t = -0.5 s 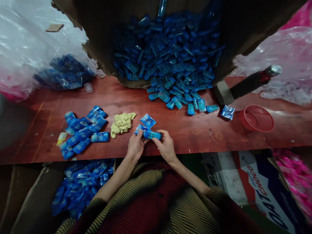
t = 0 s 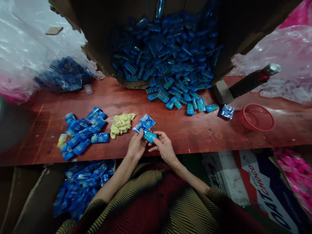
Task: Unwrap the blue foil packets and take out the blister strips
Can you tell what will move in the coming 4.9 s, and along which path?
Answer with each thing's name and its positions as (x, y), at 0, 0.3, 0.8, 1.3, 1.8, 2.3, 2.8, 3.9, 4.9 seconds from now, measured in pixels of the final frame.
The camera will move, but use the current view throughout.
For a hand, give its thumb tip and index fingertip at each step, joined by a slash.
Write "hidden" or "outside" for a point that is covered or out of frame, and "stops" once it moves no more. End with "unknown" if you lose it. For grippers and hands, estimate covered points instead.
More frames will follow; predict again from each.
teal blister strip: (150, 136) (149, 136) (149, 135) (150, 139) (152, 140) (152, 139) (152, 137) (148, 135) (134, 132)
blue foil packet sleeve: (139, 129) (139, 128) (141, 129) (145, 132) (148, 134) (149, 134) (149, 134) (146, 133) (134, 132)
left hand: (144, 128)/(145, 128) (145, 128)/(147, 128) (149, 128)/(148, 131) (150, 134)/(152, 133) (153, 138)/(157, 136) (153, 136)/(158, 137) (153, 136)/(159, 134) (149, 135)/(156, 133) (148, 134)/(154, 137)
right hand: (153, 138)/(154, 133) (152, 139)/(154, 136) (151, 140)/(151, 135) (149, 147)/(152, 124) (152, 148)/(151, 124) (153, 146)/(151, 126) (154, 144)/(151, 126) (151, 141)/(148, 129) (148, 137)/(147, 134)

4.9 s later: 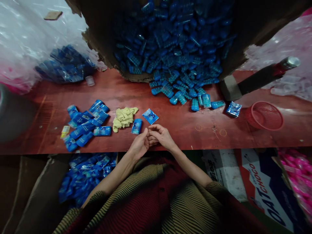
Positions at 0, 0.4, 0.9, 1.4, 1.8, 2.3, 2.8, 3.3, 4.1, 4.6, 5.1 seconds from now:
teal blister strip: (137, 127) (137, 127) (135, 126) (138, 131) (139, 133) (142, 133) (140, 131) (140, 132) (143, 130) (139, 132) (91, 124)
blue foil packet sleeve: (137, 127) (137, 127) (135, 126) (138, 131) (139, 133) (141, 134) (139, 131) (139, 132) (142, 130) (139, 132) (91, 124)
left hand: (150, 129)/(157, 132) (140, 135)/(135, 129) (137, 127)/(136, 122) (141, 133)/(140, 128) (141, 136)/(142, 130) (141, 137)/(144, 131) (140, 136)/(143, 131) (141, 135)/(142, 130) (138, 134)/(136, 128) (137, 131)/(134, 129) (106, 124)/(88, 115)
right hand: (151, 132)/(149, 129) (150, 126)/(147, 123) (140, 126)/(138, 119) (142, 131)/(140, 125) (144, 132)/(142, 127) (149, 131)/(142, 127) (147, 131)/(142, 132) (148, 131)/(146, 133) (148, 129)/(149, 126) (143, 134)/(147, 127) (145, 131)/(143, 126)

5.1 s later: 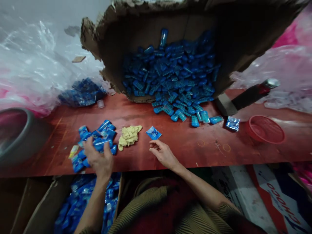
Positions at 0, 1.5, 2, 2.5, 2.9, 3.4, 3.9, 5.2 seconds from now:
stack of flat blue foil packets: (154, 133) (154, 133) (154, 133) (153, 132) (153, 135) (155, 137) (156, 139) (158, 134)
left hand: (115, 142)/(100, 135) (145, 142)/(141, 136) (133, 141)/(127, 133) (137, 140)/(131, 133) (148, 143)/(143, 134) (154, 143)/(154, 137) (151, 138)/(152, 138) (154, 136)/(154, 129)
right hand: (151, 148)/(149, 144) (169, 126)/(167, 121) (132, 138)/(129, 130) (155, 135)/(158, 131) (157, 135)/(154, 128) (158, 142)/(155, 136) (159, 136)/(158, 135) (160, 135)/(158, 129)

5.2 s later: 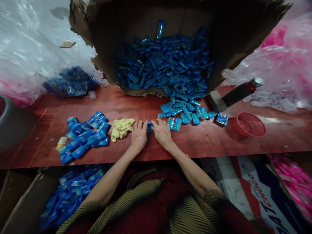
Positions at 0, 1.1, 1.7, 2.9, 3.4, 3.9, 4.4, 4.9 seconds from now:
left hand: (147, 129)/(147, 122) (139, 133)/(134, 124) (148, 134)/(146, 138) (145, 138)/(142, 140) (149, 135)/(147, 137) (152, 132)/(149, 138) (149, 136)/(147, 139) (148, 135)/(147, 141)
right hand: (153, 128)/(151, 122) (154, 132)/(152, 130) (151, 132)/(149, 129) (153, 131)/(153, 126) (151, 134)/(152, 139) (153, 133)/(154, 140) (152, 134)/(152, 137) (155, 131)/(154, 127)

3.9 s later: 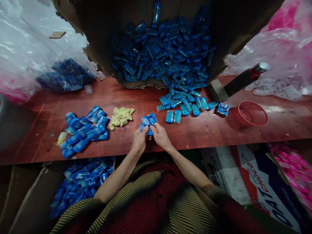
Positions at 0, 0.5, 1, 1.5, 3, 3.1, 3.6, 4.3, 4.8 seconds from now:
teal blister strip: (170, 116) (170, 116) (170, 116) (165, 121) (157, 133) (156, 134) (153, 134) stops
left hand: (151, 124)/(148, 130) (148, 128)/(146, 132) (147, 127)/(146, 134) (143, 128)/(144, 134) (140, 129)/(141, 134) (140, 128)/(141, 134) (139, 128)/(141, 134) (139, 128)/(139, 132) (137, 128)/(137, 132)
right hand: (151, 126)/(153, 132) (151, 126)/(151, 130) (154, 123)/(152, 119) (163, 124)/(163, 116) (158, 132)/(154, 127) (158, 132)/(153, 128) stops

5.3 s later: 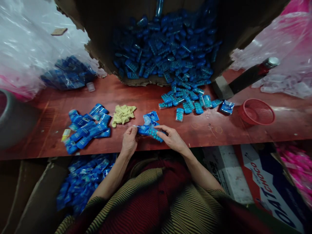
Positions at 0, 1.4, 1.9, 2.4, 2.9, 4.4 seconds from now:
teal blister strip: (155, 134) (152, 132) (150, 134) (151, 134) (153, 135) (84, 106)
blue foil packet sleeve: (143, 130) (142, 124) (140, 124) (147, 126) (150, 129) (83, 106)
left hand: (138, 125)/(137, 130) (147, 124)/(148, 127) (146, 124)/(148, 126) (150, 129)/(155, 127) (154, 132)/(158, 133) (117, 112)/(114, 108)
right hand: (157, 132)/(153, 128) (151, 134)/(151, 129) (151, 139)/(150, 128) (151, 143)/(150, 120) (155, 143)/(150, 122) (152, 131)/(149, 125)

